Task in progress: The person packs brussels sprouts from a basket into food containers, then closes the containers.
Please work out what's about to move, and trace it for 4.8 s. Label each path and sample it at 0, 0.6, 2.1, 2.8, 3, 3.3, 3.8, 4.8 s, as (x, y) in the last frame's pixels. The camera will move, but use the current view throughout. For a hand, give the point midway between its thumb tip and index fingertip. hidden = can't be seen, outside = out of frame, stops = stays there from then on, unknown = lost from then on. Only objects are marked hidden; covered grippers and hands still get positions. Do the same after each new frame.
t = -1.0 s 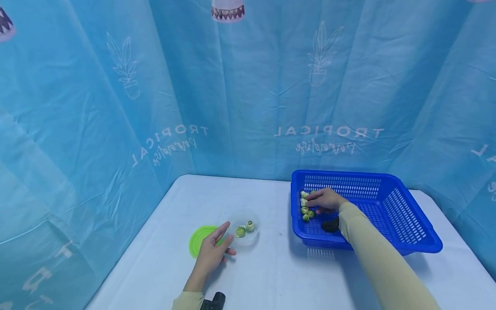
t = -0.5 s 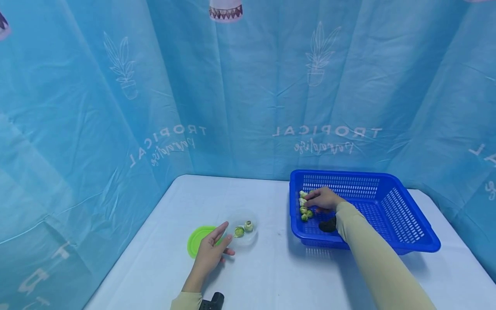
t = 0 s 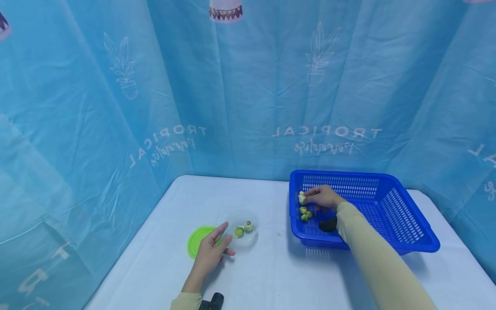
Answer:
pale green brussels sprout: (301, 199) (301, 196) (299, 188) (290, 183) (285, 185) (278, 187) (267, 194) (251, 208)
right hand: (298, 198) (298, 195) (295, 187) (287, 183) (282, 184) (275, 187) (265, 194) (249, 206)

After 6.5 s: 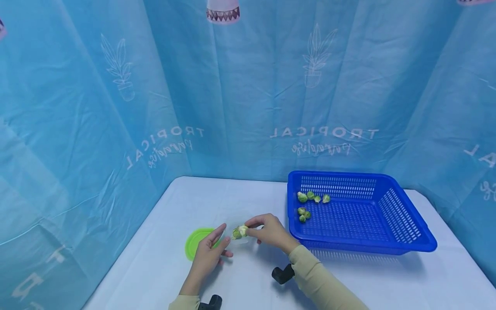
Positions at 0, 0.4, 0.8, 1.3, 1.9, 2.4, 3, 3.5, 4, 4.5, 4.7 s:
right hand: (239, 228) (241, 229) (240, 230) (237, 230) (240, 221) (250, 210) (266, 200) (273, 196) (280, 190) (286, 187) (287, 186)

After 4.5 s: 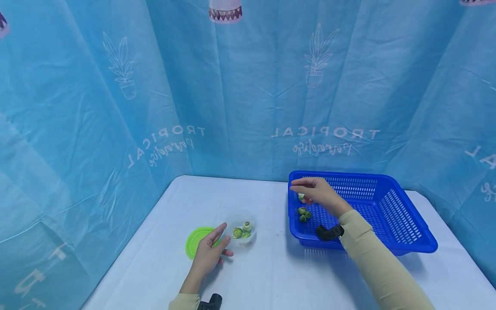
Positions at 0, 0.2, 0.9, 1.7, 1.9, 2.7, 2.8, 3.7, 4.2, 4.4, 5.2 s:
large green and white brussels sprout: (301, 197) (301, 197) (301, 197) (302, 197) (302, 196) (302, 197) (303, 197) (302, 196) (302, 193) (301, 192) (299, 185)
right hand: (287, 186) (288, 185) (294, 186) (300, 192) (300, 192) (299, 195) (298, 195) (297, 196) (297, 193) (297, 191) (295, 185)

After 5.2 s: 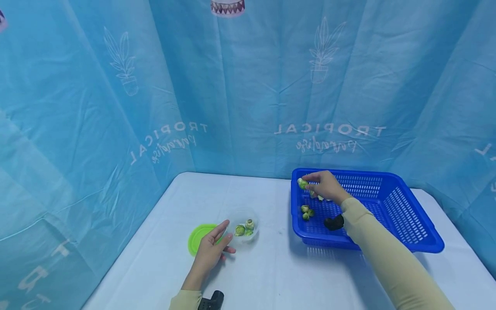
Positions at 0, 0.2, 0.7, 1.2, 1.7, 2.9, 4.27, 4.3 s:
large green and white brussels sprout: (302, 183) (302, 183) (298, 179) (290, 180) (281, 182) (251, 203) (244, 228) (244, 228)
right hand: (298, 183) (298, 182) (294, 178) (286, 179) (277, 181) (247, 201) (239, 224) (239, 225)

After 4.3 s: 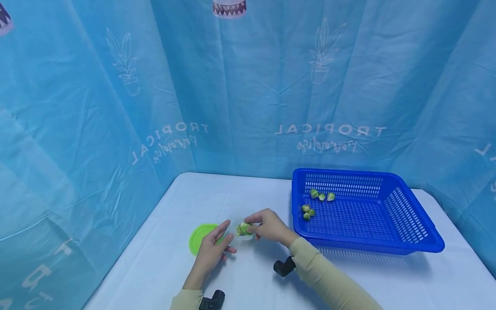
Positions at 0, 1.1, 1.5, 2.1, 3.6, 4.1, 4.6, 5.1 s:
right hand: (240, 224) (238, 221) (240, 218) (254, 207) (290, 175) (295, 176) (300, 180) (305, 183)

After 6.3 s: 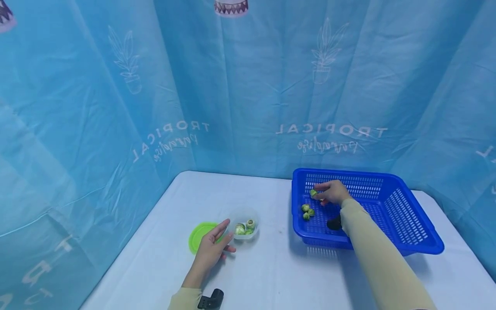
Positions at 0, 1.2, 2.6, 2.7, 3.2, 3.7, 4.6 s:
light green brussels sprout: (314, 194) (313, 196) (309, 184) (309, 183) (308, 177) (309, 170) (293, 172)
right hand: (308, 192) (309, 191) (305, 180) (305, 180) (304, 174) (306, 166) (291, 167)

